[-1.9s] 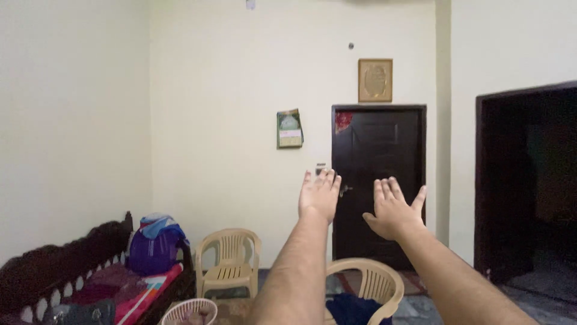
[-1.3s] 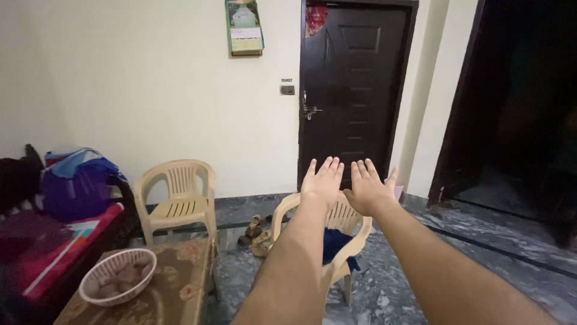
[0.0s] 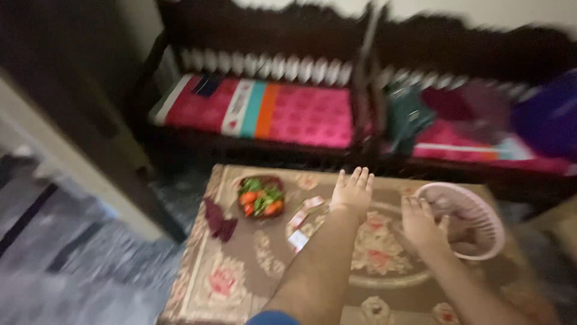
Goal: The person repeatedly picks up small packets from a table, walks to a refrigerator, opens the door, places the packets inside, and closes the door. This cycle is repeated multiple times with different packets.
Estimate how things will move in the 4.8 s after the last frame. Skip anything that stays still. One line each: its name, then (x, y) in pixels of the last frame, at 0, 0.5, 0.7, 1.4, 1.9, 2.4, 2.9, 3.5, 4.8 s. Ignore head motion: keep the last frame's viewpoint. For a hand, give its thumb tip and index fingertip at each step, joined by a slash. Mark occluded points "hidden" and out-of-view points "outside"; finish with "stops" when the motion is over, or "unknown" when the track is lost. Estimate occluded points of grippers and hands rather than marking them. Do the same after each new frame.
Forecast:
white sauce packet with green print: (298, 240) (298, 240) (298, 240) (298, 240) (297, 243) (302, 239) (300, 245) (292, 154) hidden
left hand: (359, 203)/(369, 176) (321, 239)/(310, 217) (322, 247)/(306, 223) (317, 260)/(307, 240) (321, 266)/(306, 241) (324, 258)/(303, 240) (319, 255)/(297, 240) (287, 173)/(263, 162) unknown
right hand: (390, 226)/(407, 199) (340, 236)/(337, 218) (334, 241)/(330, 222) (319, 244)/(312, 221) (314, 247)/(306, 232) (311, 244)/(311, 239) (310, 243)/(309, 239) (310, 148)/(309, 145) unknown

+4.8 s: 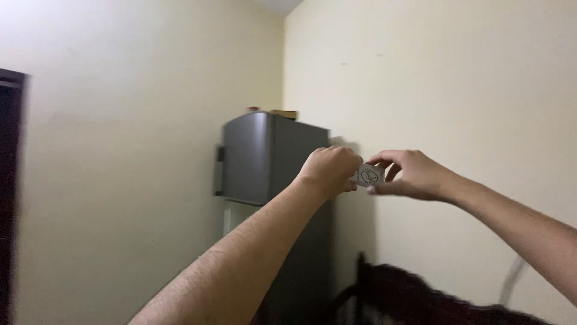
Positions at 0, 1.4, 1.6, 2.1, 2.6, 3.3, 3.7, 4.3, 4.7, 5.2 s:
white sauce packet with green print: (365, 175) (158, 217) (151, 211) (138, 199) (197, 216) (234, 249) (244, 263) (242, 253) stops
left hand: (351, 189)/(349, 173) (145, 231)/(147, 216) (140, 224)/(141, 212) (126, 209)/(131, 197) (186, 222)/(195, 211) (227, 253)/(242, 246) (233, 261)/(250, 259) (242, 256)/(251, 254) stops
right hand: (365, 194)/(368, 168) (162, 224)/(162, 210) (156, 216)/(154, 205) (138, 203)/(140, 195) (193, 223)/(204, 215) (229, 257)/(244, 252) (242, 275)/(255, 275) (251, 262)/(255, 263) (254, 261)/(245, 276) (245, 254)/(246, 267)

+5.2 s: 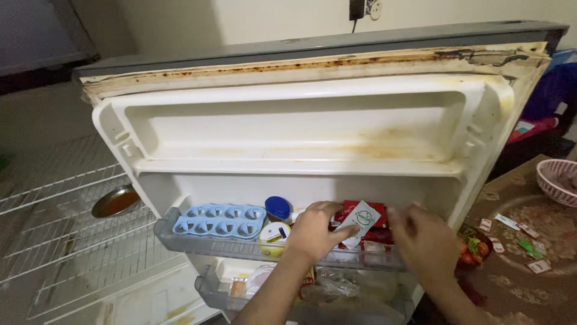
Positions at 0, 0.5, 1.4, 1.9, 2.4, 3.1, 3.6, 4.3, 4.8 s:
white sauce packet with green print: (359, 223) (358, 219) hidden hidden (348, 239) stops
left hand: (357, 230)/(339, 208) (353, 225)/(335, 207) (364, 247)/(360, 215) (317, 294)/(321, 253) outside/(270, 275) (295, 296)/(298, 254) (376, 323)/(377, 261) outside/(462, 281) outside
right hand: (391, 209)/(402, 222) (371, 227)/(389, 198) (372, 237)/(386, 227) (340, 265)/(362, 253) (249, 246)/(278, 222) (320, 253)/(341, 283) (373, 304)/outside outside outside

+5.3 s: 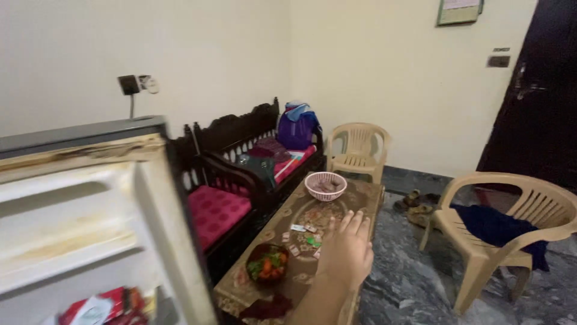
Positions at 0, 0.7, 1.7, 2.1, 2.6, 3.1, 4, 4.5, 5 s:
orange-bordered sauce packet: hidden hidden hidden (326, 196) (326, 196) (327, 199) (329, 204) (333, 205) (320, 156)
left hand: (370, 243)/(367, 216) (394, 168)/(397, 145) (347, 160)/(337, 149) (329, 191)/(317, 186) (330, 212)/(316, 208) (324, 217)/(316, 215) (321, 221)/(317, 222) (317, 210)/(312, 212) (319, 158)/(316, 164)
right hand: (371, 296)/(372, 275) (399, 174)/(401, 157) (346, 157)/(342, 149) (334, 178)/(326, 173) (333, 200)/(324, 195) (333, 208)/(325, 204) (333, 209)/(323, 200) (330, 204)/(328, 203) (316, 154)/(314, 157)

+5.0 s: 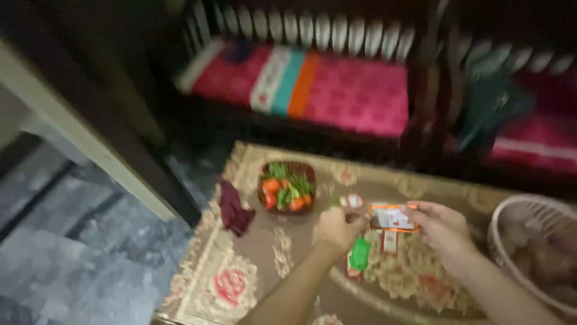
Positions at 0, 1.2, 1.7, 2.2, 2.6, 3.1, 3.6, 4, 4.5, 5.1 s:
orange-bordered sauce packet: (394, 218) hidden hidden hidden outside outside outside outside (7, 39) (5, 42)

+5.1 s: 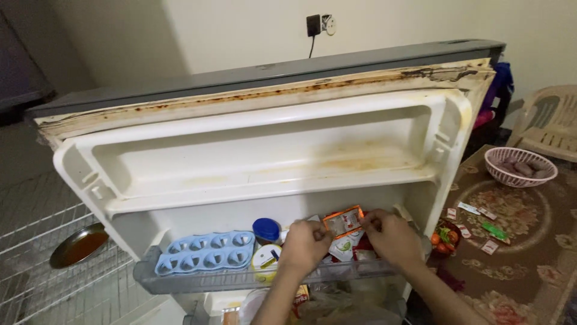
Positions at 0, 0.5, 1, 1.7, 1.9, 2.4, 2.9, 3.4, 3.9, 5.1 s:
left hand: (330, 235)/(325, 237) (331, 229)/(325, 229) (334, 230)/(322, 223) (339, 231)/(321, 218) (338, 228)/(325, 219) (363, 267)/(358, 229) outside outside unknown
right hand: (364, 222)/(367, 219) (362, 219)/(372, 213) (366, 222)/(373, 220) (366, 218)/(375, 216) (375, 213)/(381, 207) outside/(449, 282) outside outside unknown

